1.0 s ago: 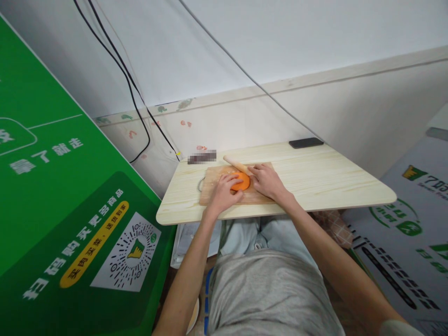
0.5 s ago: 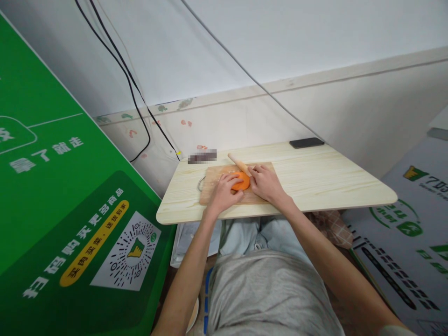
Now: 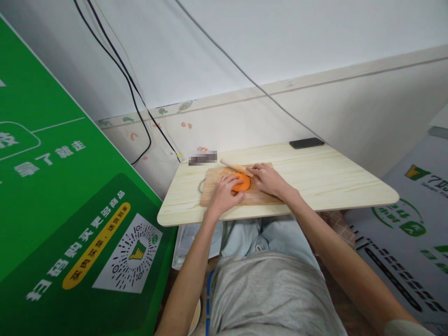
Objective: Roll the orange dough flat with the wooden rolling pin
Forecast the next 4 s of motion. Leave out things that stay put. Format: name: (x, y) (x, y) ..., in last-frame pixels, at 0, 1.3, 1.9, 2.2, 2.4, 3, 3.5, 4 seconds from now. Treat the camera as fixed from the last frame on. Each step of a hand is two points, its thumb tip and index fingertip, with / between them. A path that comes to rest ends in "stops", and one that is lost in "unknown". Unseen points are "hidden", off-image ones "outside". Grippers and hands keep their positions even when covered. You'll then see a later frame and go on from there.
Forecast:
left hand: (239, 190)/(244, 183) (239, 190)/(244, 183) (239, 190)/(244, 183) (246, 188)/(238, 178) (245, 187)/(236, 175) (242, 187)/(242, 181) stops

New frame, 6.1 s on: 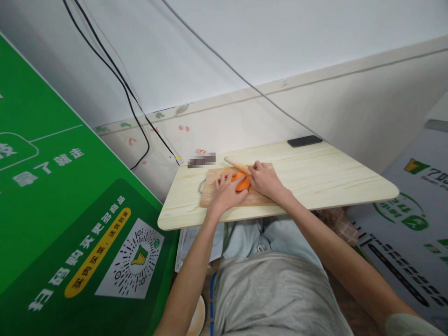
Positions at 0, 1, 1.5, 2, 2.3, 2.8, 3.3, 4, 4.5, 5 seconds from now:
left hand: (245, 189)/(246, 177) (245, 189)/(246, 178) (245, 189)/(245, 179) (246, 189)/(246, 180) (247, 188)/(246, 179) (243, 188)/(242, 177) (240, 188)/(245, 181) (244, 185)/(242, 178) (248, 191)/(239, 173) (244, 191)/(228, 168)

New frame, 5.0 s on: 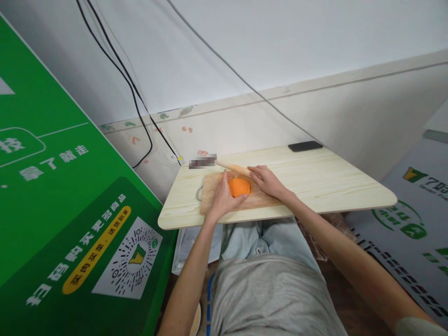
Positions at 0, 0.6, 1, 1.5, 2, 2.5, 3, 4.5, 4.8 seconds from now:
wooden rolling pin: (237, 169) (233, 177) (234, 179) (234, 177) (237, 181) (239, 186) (239, 190) (239, 191) (240, 194)
left hand: (245, 194)/(229, 170) (214, 168)/(216, 168) (216, 171)/(218, 165) (222, 174)/(221, 182) (223, 176)/(227, 169) (226, 179)/(226, 177) (225, 185)/(228, 180) (225, 188)/(224, 180) (226, 192)/(224, 181)
right hand: (251, 174)/(245, 169) (251, 177)/(243, 176) (249, 175)/(245, 177) (246, 178)/(246, 179) (247, 173)/(245, 177) (248, 176)/(243, 170) (250, 185)/(246, 175) (252, 185)/(249, 177) (252, 187)/(249, 179)

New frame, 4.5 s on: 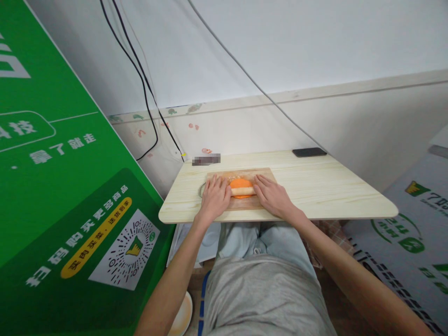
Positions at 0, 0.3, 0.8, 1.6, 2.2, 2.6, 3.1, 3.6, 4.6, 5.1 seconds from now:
wooden rolling pin: (242, 191) (242, 194) (241, 191) (239, 179) (240, 179) (240, 182) (240, 182) (240, 179) stops
left hand: (228, 187)/(227, 179) (228, 191)/(227, 180) (228, 187)/(229, 179) (223, 173)/(226, 169) (224, 173)/(228, 170) (226, 173)/(228, 174) stops
right hand: (255, 186)/(252, 179) (255, 188)/(252, 180) (254, 186)/(251, 178) (250, 169)/(248, 166) (251, 168)/(249, 168) (252, 172)/(250, 170) (253, 173)/(251, 171) (253, 169)/(249, 167) (253, 173)/(253, 170) (253, 169)/(251, 166)

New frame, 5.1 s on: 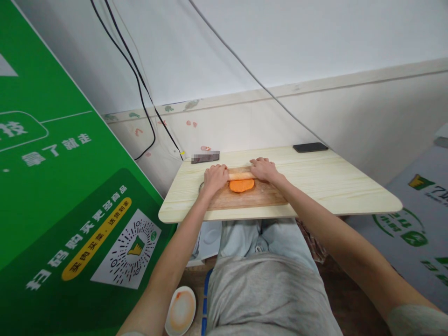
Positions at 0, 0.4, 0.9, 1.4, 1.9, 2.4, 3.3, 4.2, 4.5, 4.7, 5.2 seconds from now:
right hand: (253, 166)/(251, 162) (255, 169)/(254, 166) (254, 175)/(256, 172) (254, 169)/(254, 168) (255, 169)/(255, 166) (254, 177)/(258, 167) (255, 167)/(256, 166) (249, 182)/(257, 173) (253, 172)/(254, 173) (255, 167)/(255, 170) (254, 174)/(255, 172)

